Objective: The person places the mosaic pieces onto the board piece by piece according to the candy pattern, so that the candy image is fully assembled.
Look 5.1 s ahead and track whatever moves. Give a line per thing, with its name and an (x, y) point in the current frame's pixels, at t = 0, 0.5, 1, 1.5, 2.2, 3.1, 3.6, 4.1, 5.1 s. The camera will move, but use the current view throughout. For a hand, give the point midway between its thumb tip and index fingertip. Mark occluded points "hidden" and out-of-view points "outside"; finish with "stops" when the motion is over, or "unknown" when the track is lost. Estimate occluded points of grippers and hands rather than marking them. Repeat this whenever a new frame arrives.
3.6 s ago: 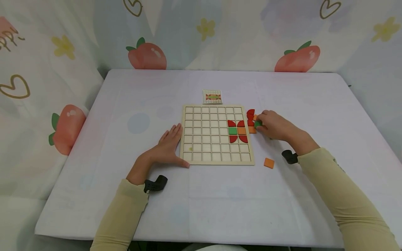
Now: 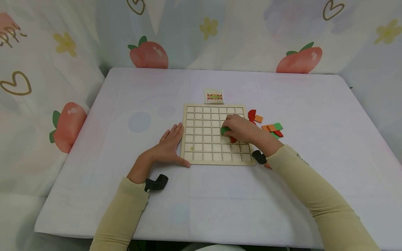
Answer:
right hand: (230, 134) (231, 134) (239, 131) (251, 130) (265, 127) (283, 129) stops

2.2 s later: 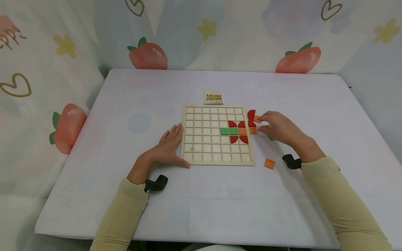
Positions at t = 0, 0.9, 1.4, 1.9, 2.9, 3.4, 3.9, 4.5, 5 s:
green square tile: hidden (278, 126) (278, 126) (277, 126) (279, 127) (277, 124) (267, 123) (248, 126) (237, 126)
right hand: (265, 127) (282, 129) (283, 129) (283, 129) (284, 130) (282, 127) (272, 126) (255, 128) (243, 129)

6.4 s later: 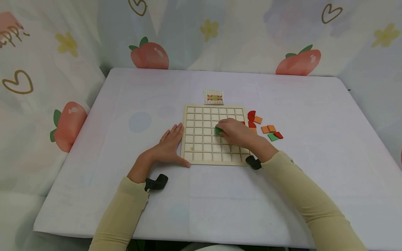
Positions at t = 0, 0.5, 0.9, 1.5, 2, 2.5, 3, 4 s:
right hand: (225, 133) (223, 135) (223, 136) (222, 135) (222, 136) (226, 134) (237, 131) (258, 131)

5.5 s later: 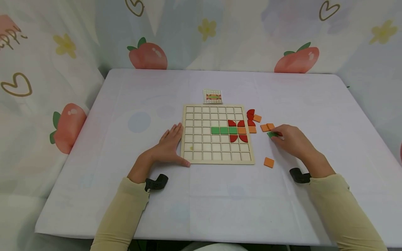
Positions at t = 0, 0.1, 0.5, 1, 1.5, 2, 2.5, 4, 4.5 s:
green square tile: (272, 135) (272, 134) (272, 134) (272, 134) (272, 134) (267, 132) (254, 129) (224, 131) (216, 130)
right hand: (277, 136) (277, 136) (277, 136) (276, 136) (277, 136) (272, 135) (259, 133) (228, 134) (221, 134)

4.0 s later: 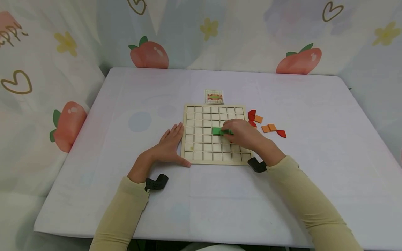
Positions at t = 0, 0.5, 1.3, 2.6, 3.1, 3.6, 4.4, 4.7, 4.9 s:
green square tile: (225, 132) (217, 130) (207, 130) stops
right hand: (229, 135) (222, 134) (214, 134) (214, 134) (221, 131) (228, 130) (242, 126) (247, 127) (253, 127)

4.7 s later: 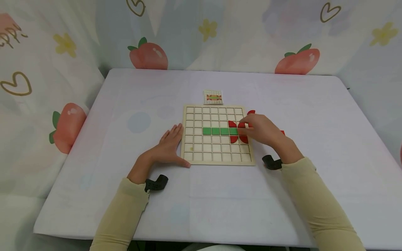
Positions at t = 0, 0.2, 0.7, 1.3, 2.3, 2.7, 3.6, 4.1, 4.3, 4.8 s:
orange square tile: hidden hidden hidden (271, 127) (270, 126) (270, 126) (250, 125) (236, 125) (233, 125) (228, 124)
right hand: (246, 127) (252, 127) (264, 127) (275, 128) (274, 127) (274, 127) (255, 125) (240, 127) (238, 127) (232, 125)

